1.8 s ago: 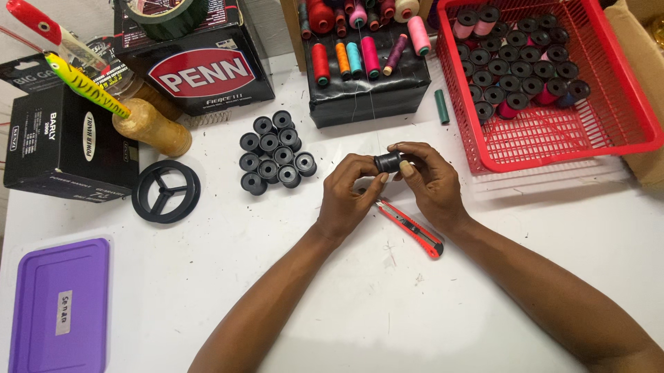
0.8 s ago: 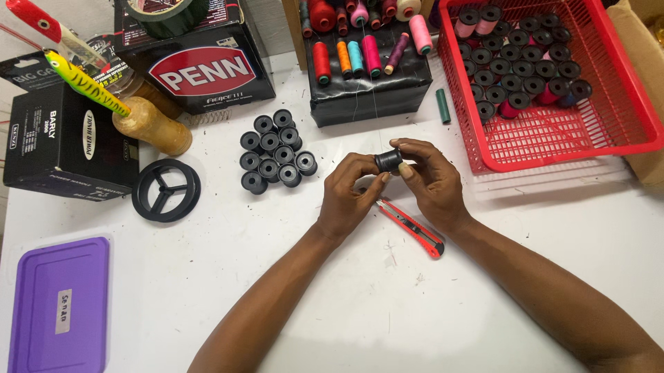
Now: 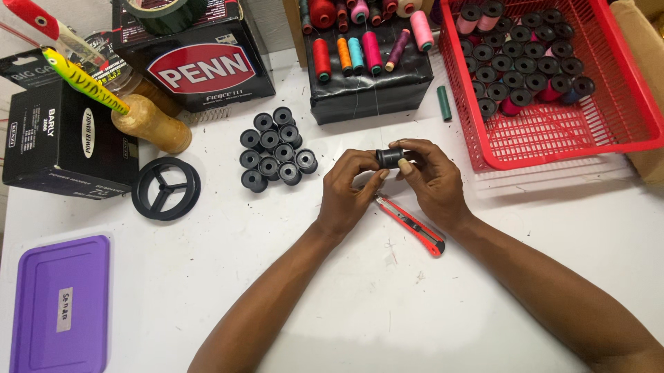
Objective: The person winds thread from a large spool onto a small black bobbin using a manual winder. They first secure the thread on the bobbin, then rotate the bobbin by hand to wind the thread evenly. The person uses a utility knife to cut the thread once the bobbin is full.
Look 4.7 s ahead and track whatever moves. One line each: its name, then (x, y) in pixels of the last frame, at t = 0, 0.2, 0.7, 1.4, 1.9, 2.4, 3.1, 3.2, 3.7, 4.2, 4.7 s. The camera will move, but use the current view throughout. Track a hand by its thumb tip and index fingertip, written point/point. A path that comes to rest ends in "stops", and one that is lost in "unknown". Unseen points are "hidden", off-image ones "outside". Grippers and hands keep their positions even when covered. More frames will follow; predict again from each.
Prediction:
left hand: (385, 169)/(377, 169) (386, 169)/(378, 171) (387, 170)/(377, 172) (389, 171)/(379, 171) (389, 171)/(379, 174) (388, 170)/(378, 173) (389, 172)/(378, 173) (389, 171)/(377, 170) (387, 173)/(380, 147) stops

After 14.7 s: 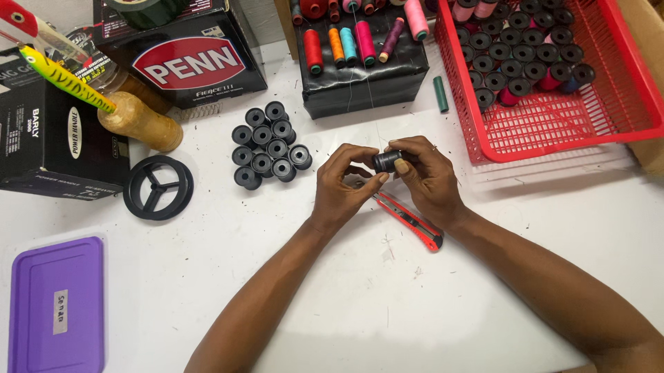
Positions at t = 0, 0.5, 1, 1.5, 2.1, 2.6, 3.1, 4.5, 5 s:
small black bobbin: (388, 162) (385, 162) (381, 160) (395, 168) (381, 158) (363, 144) (375, 154) (366, 154) (378, 161)
left hand: (388, 175)/(375, 151) (385, 173)/(374, 155) (383, 172)/(375, 150) (390, 179)/(385, 152) (374, 171)/(364, 144) (358, 158)/(346, 133) (369, 165)/(359, 138) (361, 166)/(350, 141) (372, 173)/(361, 148)
right hand: (404, 160)/(393, 145) (410, 152)/(393, 136) (390, 149)/(381, 141) (396, 131)/(376, 130) (376, 166)/(373, 156) (374, 188)/(374, 184) (388, 200)/(391, 202) (372, 170)/(381, 172) (396, 203)/(401, 211)

